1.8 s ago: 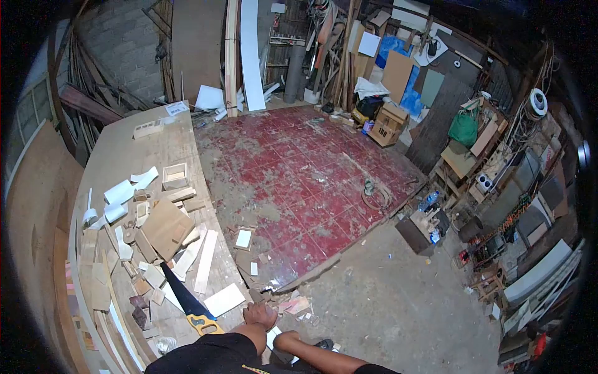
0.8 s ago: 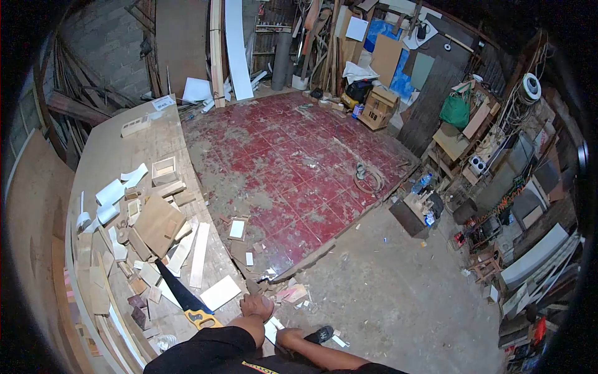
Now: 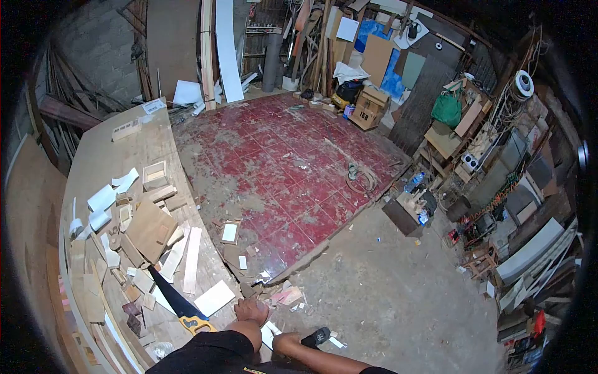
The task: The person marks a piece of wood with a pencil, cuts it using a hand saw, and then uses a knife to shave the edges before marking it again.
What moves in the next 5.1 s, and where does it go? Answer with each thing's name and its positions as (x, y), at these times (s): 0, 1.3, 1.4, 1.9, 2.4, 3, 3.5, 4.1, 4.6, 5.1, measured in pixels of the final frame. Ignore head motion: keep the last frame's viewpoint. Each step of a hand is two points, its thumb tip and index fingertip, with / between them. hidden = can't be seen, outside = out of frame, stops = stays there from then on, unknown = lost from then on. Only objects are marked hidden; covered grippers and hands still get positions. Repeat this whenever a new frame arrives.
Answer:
right hand: (280, 348)/(282, 346) (277, 344)/(278, 342) (279, 348)/(282, 348) (284, 349)/(287, 348) (289, 346)/(292, 345) (289, 351)/(290, 352) (298, 347)/(298, 347) (291, 346)/(292, 345) (281, 340)/(282, 340) (280, 340)/(281, 341)

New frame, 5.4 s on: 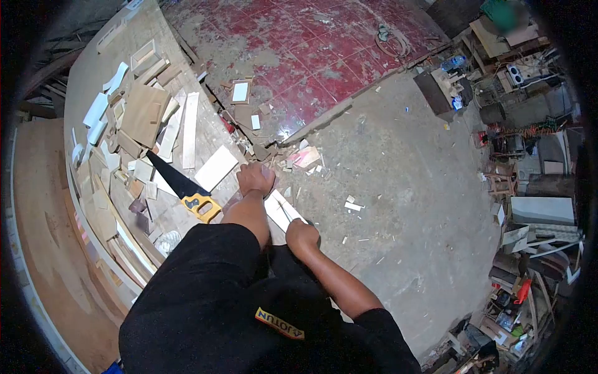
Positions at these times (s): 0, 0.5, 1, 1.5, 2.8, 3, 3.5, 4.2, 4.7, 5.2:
thin-bladed knife with dark handle: (286, 214) (286, 212) (286, 214) (285, 211) (283, 210) (280, 204) (280, 204) (287, 214) (280, 204) (292, 221)
right hand: (297, 227)/(298, 228) (292, 221)/(294, 222) (292, 223)/(295, 225) (291, 220)/(294, 222) (291, 226)/(292, 227) (285, 214)/(287, 214) (286, 213)/(287, 214) (288, 214)/(297, 208) (283, 216)/(286, 212) (305, 236)/(308, 235)

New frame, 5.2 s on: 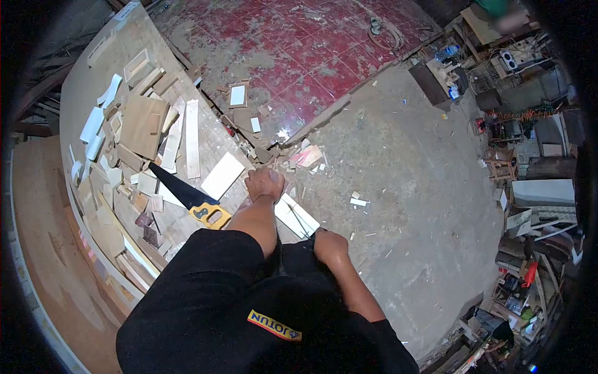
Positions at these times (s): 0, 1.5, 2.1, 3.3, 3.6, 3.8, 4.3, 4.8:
thin-bladed knife with dark handle: (306, 224) (302, 225) (301, 219) (313, 226) (310, 230) (318, 222) (336, 230) (319, 228)
right hand: (320, 238)/(322, 236) (320, 245)/(322, 245) (310, 236)/(312, 237) (340, 248)/(335, 250) (333, 246)/(333, 253) (337, 239)/(338, 247) (340, 238)/(341, 239) (340, 241)/(342, 239)

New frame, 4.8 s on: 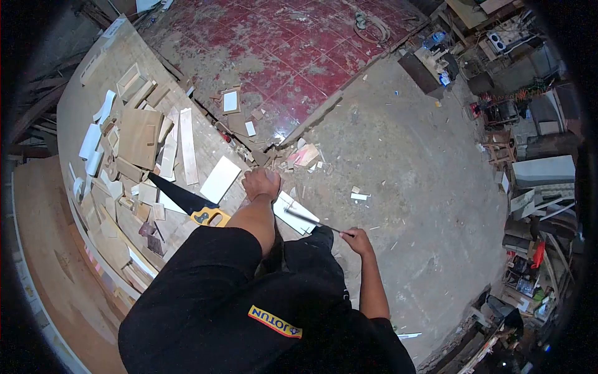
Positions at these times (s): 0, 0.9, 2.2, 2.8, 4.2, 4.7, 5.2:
thin-bladed knife with dark handle: (319, 223) (329, 219) (328, 222) (311, 222) (304, 215) (295, 209) (300, 215)
right hand: (341, 235)/(343, 232) (343, 233)/(346, 230) (342, 234)/(346, 231) (335, 238)/(338, 240) (317, 231)/(318, 233) (303, 219)/(305, 221) (309, 227)/(312, 229)

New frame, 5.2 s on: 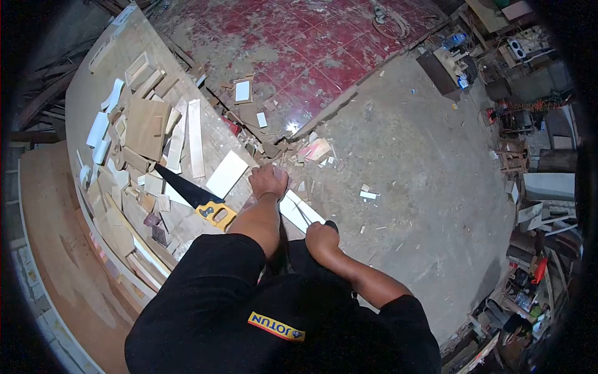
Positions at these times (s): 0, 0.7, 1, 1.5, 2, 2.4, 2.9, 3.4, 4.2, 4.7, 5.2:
thin-bladed knife with dark handle: (306, 217) (301, 213) (302, 214) (299, 210) (299, 210) (299, 210) (300, 211) (300, 213) (296, 214) (292, 211) (296, 217)
right hand: (314, 230)/(317, 232) (309, 225)/(311, 225) (309, 223)/(312, 222) (305, 218)/(306, 218) (305, 221)/(307, 222) (305, 222)/(307, 223) (307, 223)/(309, 223) (310, 227)/(311, 229) (283, 209)/(286, 210) (281, 206)/(287, 209) (284, 213)/(288, 215)

